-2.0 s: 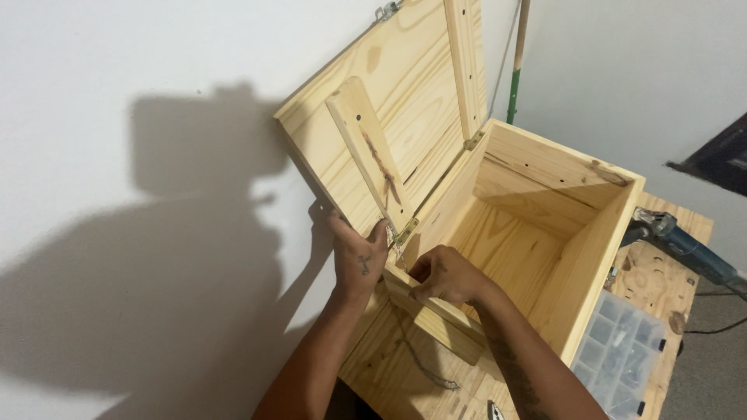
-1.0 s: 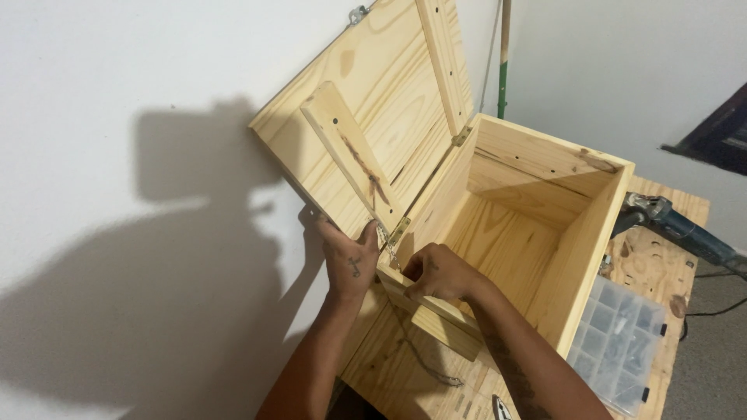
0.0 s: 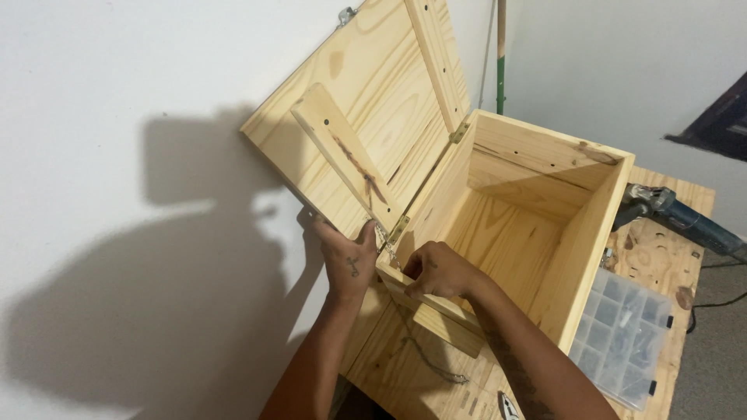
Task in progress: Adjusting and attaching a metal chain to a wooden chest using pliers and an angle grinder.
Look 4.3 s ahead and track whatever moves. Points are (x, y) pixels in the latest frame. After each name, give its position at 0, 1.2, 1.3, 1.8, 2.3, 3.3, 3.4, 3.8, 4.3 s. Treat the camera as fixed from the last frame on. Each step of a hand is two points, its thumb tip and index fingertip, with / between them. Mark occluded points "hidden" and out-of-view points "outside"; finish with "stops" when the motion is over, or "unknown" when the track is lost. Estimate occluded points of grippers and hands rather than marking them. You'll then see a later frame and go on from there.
thin metal chain: (388, 247) (388, 246) (389, 246) (388, 245) (387, 246) (389, 246) (388, 246) (389, 254) (387, 269)
hinged wooden chest lid: (362, 114) (359, 115) (359, 115) (359, 115) (356, 114) (355, 119) (354, 117) (352, 121) (358, 172)
left hand: (373, 224)/(328, 214) (370, 224)/(328, 213) (370, 224)/(328, 214) (370, 224)/(327, 214) (366, 224)/(325, 212) (369, 227)/(328, 206) (367, 229)/(327, 208) (360, 237)/(325, 217) (347, 267)/(330, 241)
right hand: (410, 294)/(411, 281) (405, 294)/(408, 279) (408, 293)/(410, 279) (407, 293)/(409, 279) (408, 292)/(409, 279) (399, 282)/(404, 275) (409, 269)/(410, 274) (413, 276)/(406, 275) (416, 270)/(412, 264)

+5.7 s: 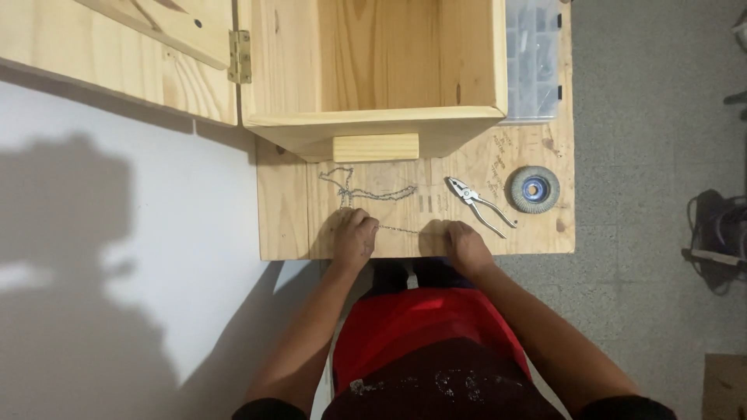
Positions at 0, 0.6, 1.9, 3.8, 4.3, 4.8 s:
thin metal chain: (368, 210) (367, 199) (395, 200) stops
silver pliers: (473, 201) (481, 190) (450, 210) stops
clear plastic screw organizer box: (532, 58) (532, 58) (550, 47) (517, 68) (507, 72) (569, 52)
left hand: (377, 228)/(374, 228) (378, 247)/(370, 220) (508, 272)/(491, 249) unknown
right hand: (449, 238)/(449, 237) (470, 212)/(472, 210) (555, 89)/(559, 98) (557, 32)/(552, 38) (551, 30)/(547, 41) outside

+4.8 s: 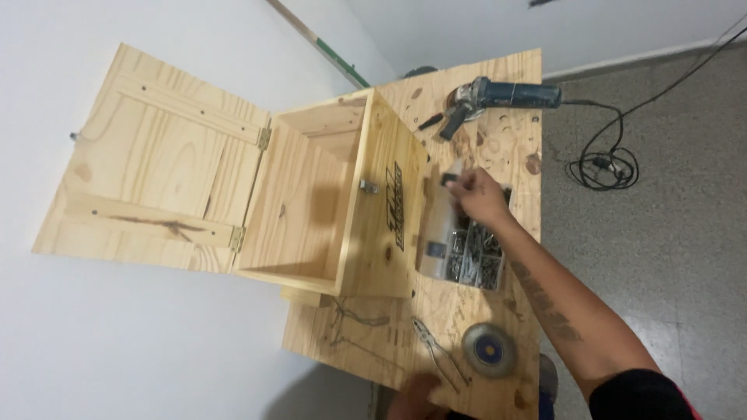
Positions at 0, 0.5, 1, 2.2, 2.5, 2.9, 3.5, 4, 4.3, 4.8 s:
clear plastic screw organizer box: (467, 236) (466, 231) (481, 233) (480, 225) stops
left hand: (434, 382)/(431, 363) (430, 276)/(406, 249) (414, 275)/(410, 257) (437, 291)/(434, 275) (451, 282)/(438, 270) (451, 281)/(438, 266) stops
right hand: (450, 183)/(458, 181) (494, 220)/(509, 211) (531, 234)/(532, 234) (515, 235)/(522, 219) (494, 235)/(485, 233) (482, 230)/(481, 239) (494, 222)/(484, 226) (489, 237)/(489, 234) (488, 249)/(499, 244) (491, 245)/(498, 243)

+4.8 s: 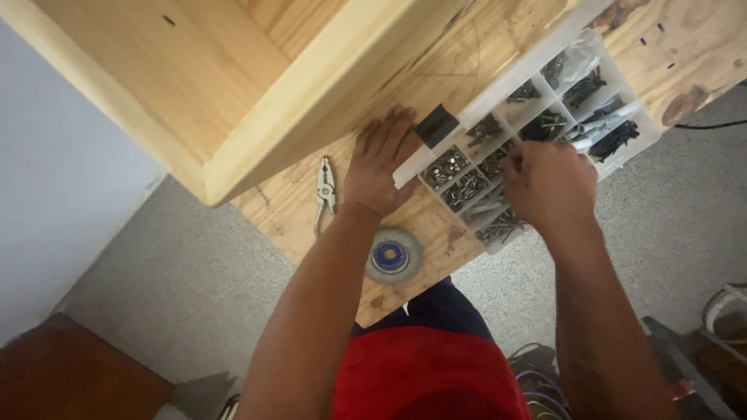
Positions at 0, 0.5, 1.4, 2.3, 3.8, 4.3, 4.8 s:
right hand: (505, 171)/(509, 168) (534, 196)/(516, 181) (521, 186)/(503, 153) (513, 193)/(509, 156) (478, 145)/(489, 141) (483, 140)/(490, 144) (483, 156)/(499, 148)

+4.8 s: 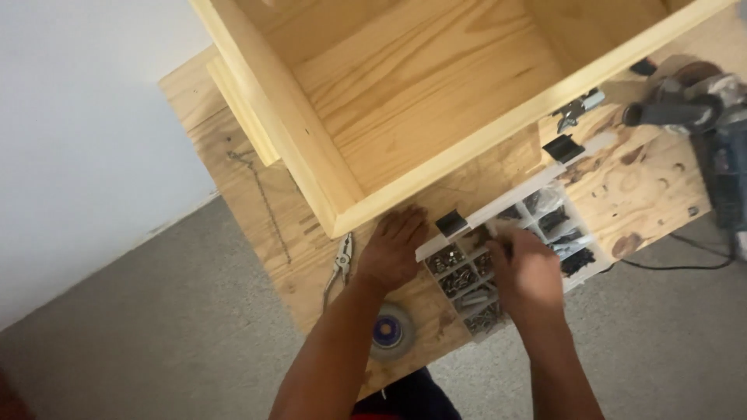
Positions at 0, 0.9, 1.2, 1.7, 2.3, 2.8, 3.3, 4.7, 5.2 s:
left hand: (424, 248)/(429, 224) (416, 256)/(421, 251) (418, 258)/(421, 250) (421, 259)/(423, 248) (424, 261)/(428, 240) (422, 263)/(432, 234) (422, 260)/(431, 236) (422, 246)/(424, 227) (285, 281)/(280, 264)
right hand: (481, 250)/(493, 246) (489, 137)/(490, 103) (492, 144)/(479, 116) (494, 144)/(480, 110) (489, 145)/(482, 109) (495, 141)/(481, 110) (485, 130)/(474, 109) unknown

